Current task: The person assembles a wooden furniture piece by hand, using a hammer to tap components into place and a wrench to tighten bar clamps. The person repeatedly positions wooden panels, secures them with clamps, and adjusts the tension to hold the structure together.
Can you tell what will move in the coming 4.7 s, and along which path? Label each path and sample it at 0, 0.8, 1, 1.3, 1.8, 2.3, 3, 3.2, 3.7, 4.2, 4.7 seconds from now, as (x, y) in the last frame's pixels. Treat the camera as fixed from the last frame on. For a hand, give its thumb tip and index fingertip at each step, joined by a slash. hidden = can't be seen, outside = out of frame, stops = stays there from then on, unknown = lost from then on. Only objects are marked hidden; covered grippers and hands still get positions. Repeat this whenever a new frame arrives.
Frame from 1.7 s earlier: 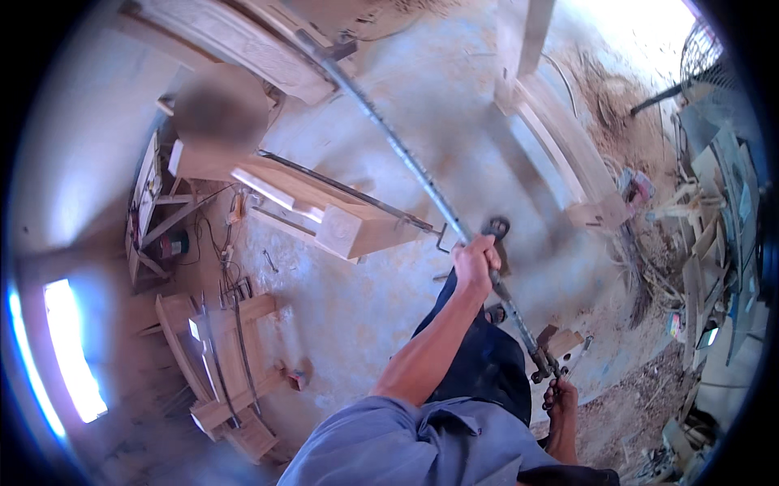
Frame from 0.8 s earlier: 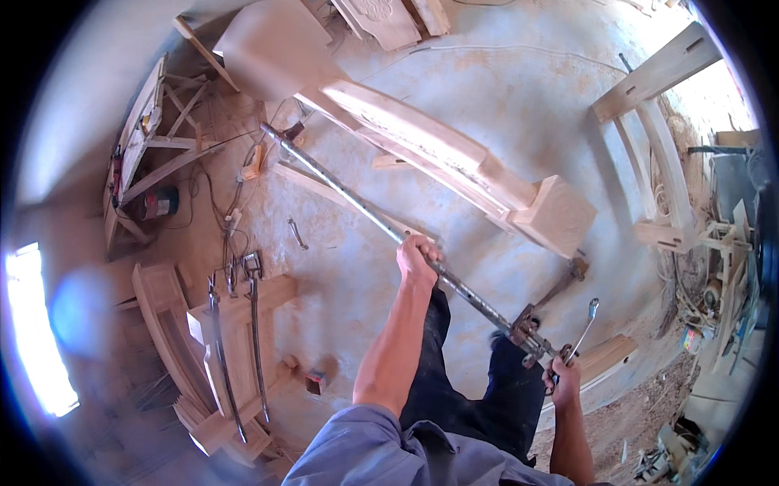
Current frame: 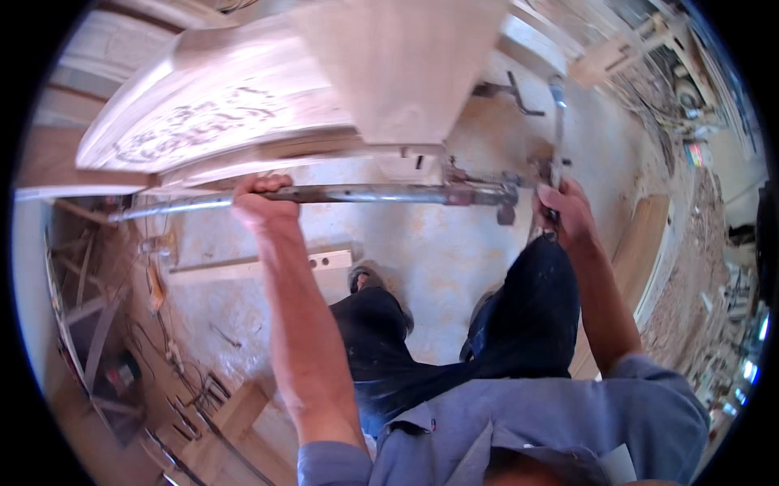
long metal bar clamp: (319, 193) (352, 183) (362, 183) (354, 190) (345, 184) (355, 188) (358, 189) (357, 190) (363, 186) (356, 187) (345, 182)
large silver ring wrench: (559, 140) (575, 218) (569, 167) (596, 158) (557, 203) (618, 189) (574, 159) (527, 158) (593, 145) (585, 165) (445, 255)
right hand: (540, 189)/(540, 187) (558, 194)/(535, 196) (558, 171)/(532, 181) (539, 194)/(534, 178) (552, 177)/(528, 184) (550, 201)/(552, 180) (540, 206)/(522, 172) (534, 193)/(518, 177) (554, 178)/(550, 174) (546, 178)/(545, 163) (454, 266)/(446, 268)

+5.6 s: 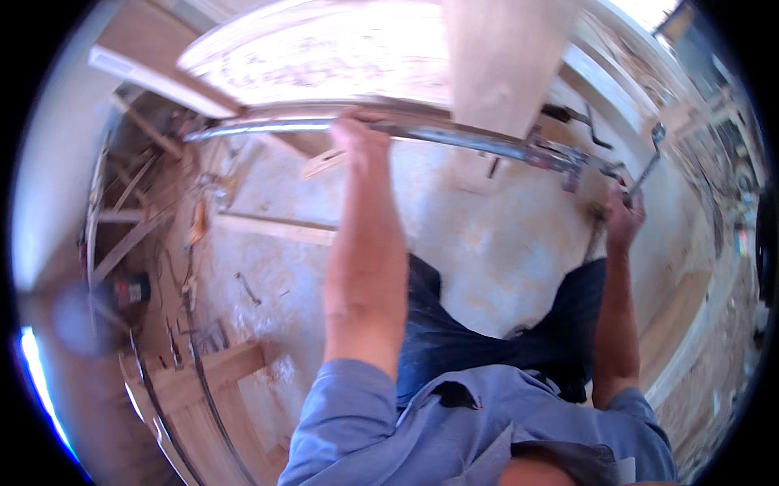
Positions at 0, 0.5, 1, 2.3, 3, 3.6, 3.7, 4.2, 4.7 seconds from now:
long metal bar clamp: (402, 130) (385, 130) (420, 137) (412, 139) (395, 130) (394, 132) (403, 130) (429, 137) (437, 141)
large silver ring wrench: (643, 174) (629, 168) (631, 175) (553, 224) stops
left hand: (354, 114)/(353, 114) (361, 115)/(360, 119) (357, 113)/(366, 116) (352, 119)/(361, 119) (366, 110)/(376, 110) (368, 112)/(381, 118) (369, 109)/(381, 114) (361, 116)/(372, 120) (346, 116)/(357, 121)
right hand: (614, 185)/(617, 176) (609, 184)/(606, 181) (604, 189)/(601, 190) (597, 184)/(585, 155) (624, 167)/(616, 162) (607, 163)/(604, 156) (601, 168)/(601, 148) (606, 193)/(602, 160) (611, 168)/(607, 170)

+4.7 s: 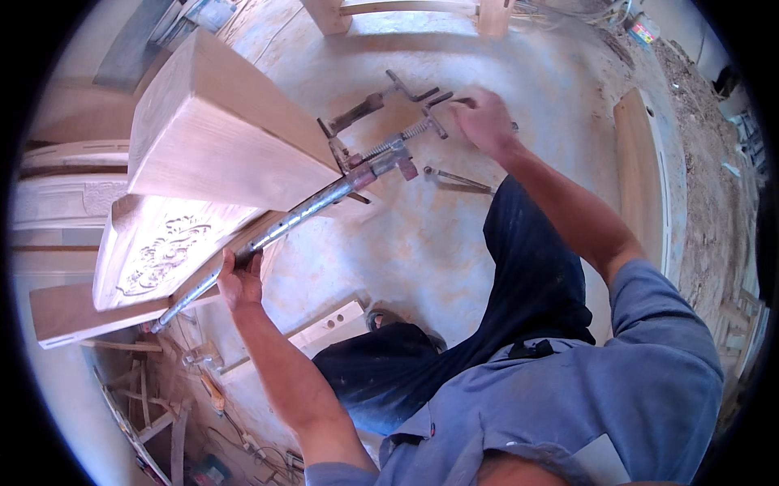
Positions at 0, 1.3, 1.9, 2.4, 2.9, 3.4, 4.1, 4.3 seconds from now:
long metal bar clamp: (290, 221) (243, 255) (249, 247) (279, 229) (271, 239) (235, 264) (229, 260) (256, 249)
left hand: (224, 249)/(235, 244) (234, 239)/(243, 230) (232, 243)/(239, 235) (231, 246)/(238, 238) (232, 248)/(242, 239) (185, 293)/(188, 294) (170, 298)/(172, 299) (180, 290)/(184, 289)
right hand: (452, 104)/(452, 107) (458, 127)/(426, 103) (458, 137)/(432, 111) (460, 107)/(456, 92) (429, 136)/(431, 122) (458, 121)/(449, 111) (465, 120)/(457, 112) (455, 119)/(447, 114)

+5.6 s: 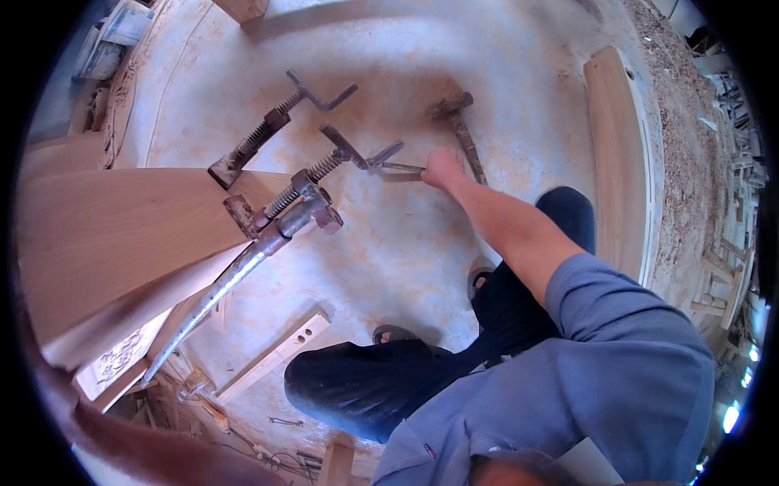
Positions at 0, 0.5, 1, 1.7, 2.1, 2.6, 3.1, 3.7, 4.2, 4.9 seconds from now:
large silver ring wrench: (411, 168) (399, 155) (406, 110) (346, 96) (400, 73) (363, 92) (375, 182) (414, 252) (253, 289) (472, 132)
right hand: (430, 167)/(435, 163) (408, 175)/(410, 166) (426, 118)/(417, 110) (370, 103)/(357, 98) (427, 54)/(419, 57) (373, 88)/(378, 83) (380, 227)/(391, 228) (443, 287)/(464, 254) (185, 57)/(225, 21) (542, 111)/(537, 113)

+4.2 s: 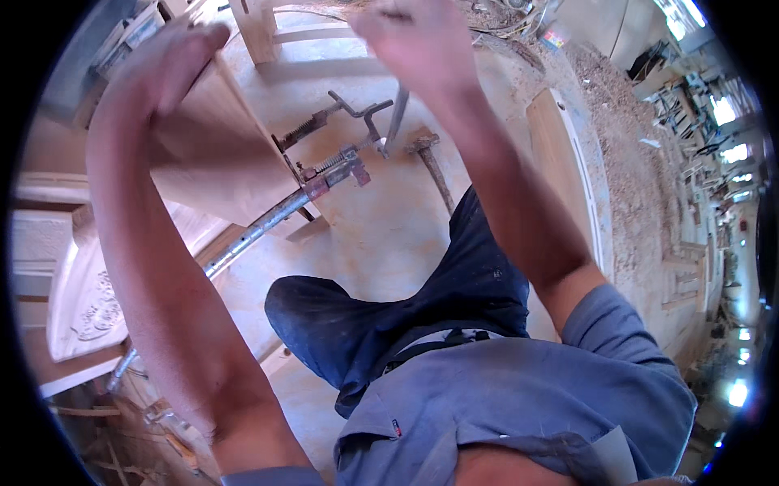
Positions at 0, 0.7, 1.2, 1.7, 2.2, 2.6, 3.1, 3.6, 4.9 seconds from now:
long metal bar clamp: (256, 231) (256, 231) (256, 231) (256, 231) (256, 231) (256, 231) (256, 231) (256, 231) (222, 222)
large silver ring wrench: (400, 100) (454, 130) (427, 192) (439, 182) (447, 160) (431, 135) (400, 89) (401, 71) (462, 86)
left hand: (213, 33)/(199, 41) (225, 16)/(200, 31) (188, 17)/(172, 35) (190, 13)/(181, 32) (189, 18)/(181, 31) (199, 16)/(180, 51) (203, 3)/(190, 52) (214, 13)/(218, 18) (134, 329)/(118, 339)
right hand: (363, 23)/(369, 20) (499, 122)/(496, 125) (440, 243)/(441, 242) (449, 244)/(460, 198) (490, 152)/(485, 143) (459, 41)/(454, 40) outside outside (519, 99)/(506, 89)

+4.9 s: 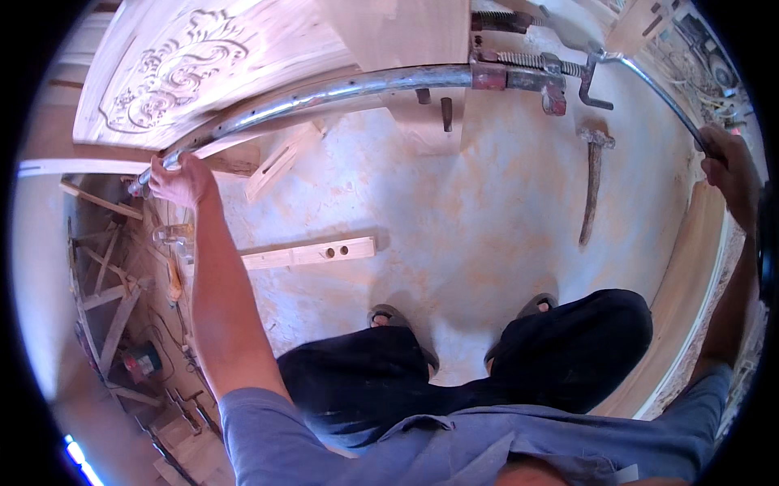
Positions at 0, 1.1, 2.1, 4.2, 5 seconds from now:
long metal bar clamp: (335, 90) (279, 107) stops
large silver ring wrench: (666, 97) (455, 292) stops
wooden rail with two holes: (286, 256) (269, 267) (247, 154) (306, 130) (333, 97)
left hand: (180, 155)/(158, 158) (334, 242)/(335, 234) (229, 145)/(236, 134) (256, 129)/(259, 120) (310, 115)/(309, 117)
right hand: (710, 153)/(702, 134) (432, 252)/(411, 214) (559, 129)/(552, 94) unknown

